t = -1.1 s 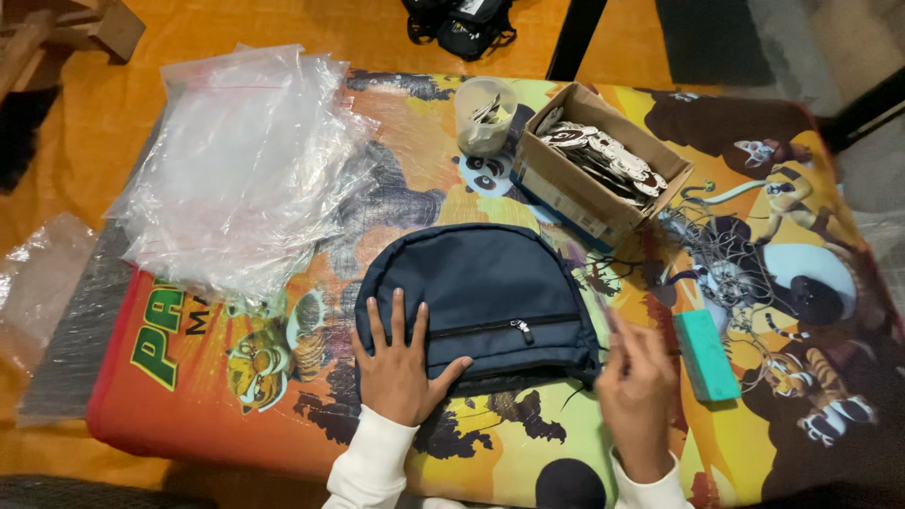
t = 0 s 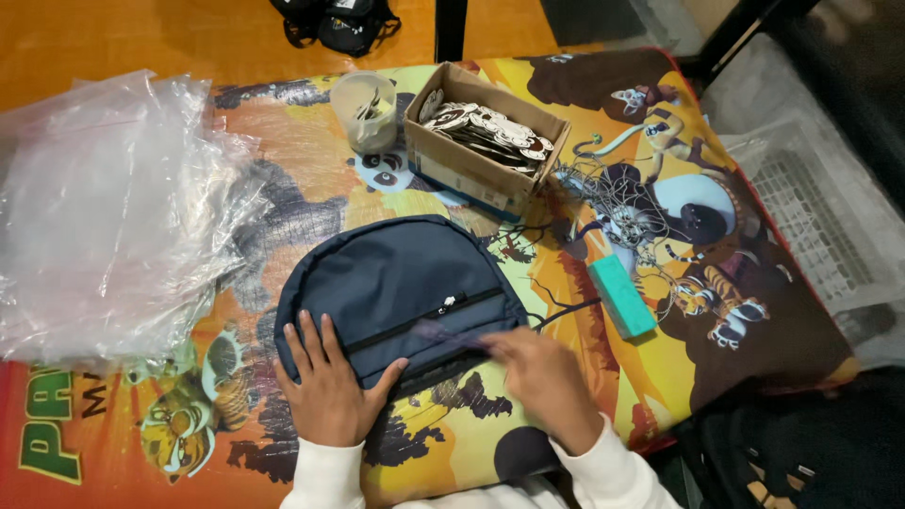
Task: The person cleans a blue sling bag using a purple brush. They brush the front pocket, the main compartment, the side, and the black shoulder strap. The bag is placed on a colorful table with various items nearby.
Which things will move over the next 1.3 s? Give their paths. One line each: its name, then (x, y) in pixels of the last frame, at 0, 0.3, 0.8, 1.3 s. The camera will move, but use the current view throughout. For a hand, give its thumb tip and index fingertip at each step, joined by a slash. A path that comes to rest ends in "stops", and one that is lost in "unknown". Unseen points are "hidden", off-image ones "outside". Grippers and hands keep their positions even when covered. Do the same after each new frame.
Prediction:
blue sling bag: (399, 300) (401, 305) (304, 292) (347, 302)
purple toothbrush: (460, 338) (535, 311) (527, 327) (460, 342)
left hand: (403, 363)/(321, 316) (401, 365)/(322, 312) (412, 316)/(379, 288) (390, 342)/(399, 330)
right hand: (498, 354)/(480, 341) (560, 330)/(551, 313) (542, 355)/(536, 340) (487, 357)/(474, 342)

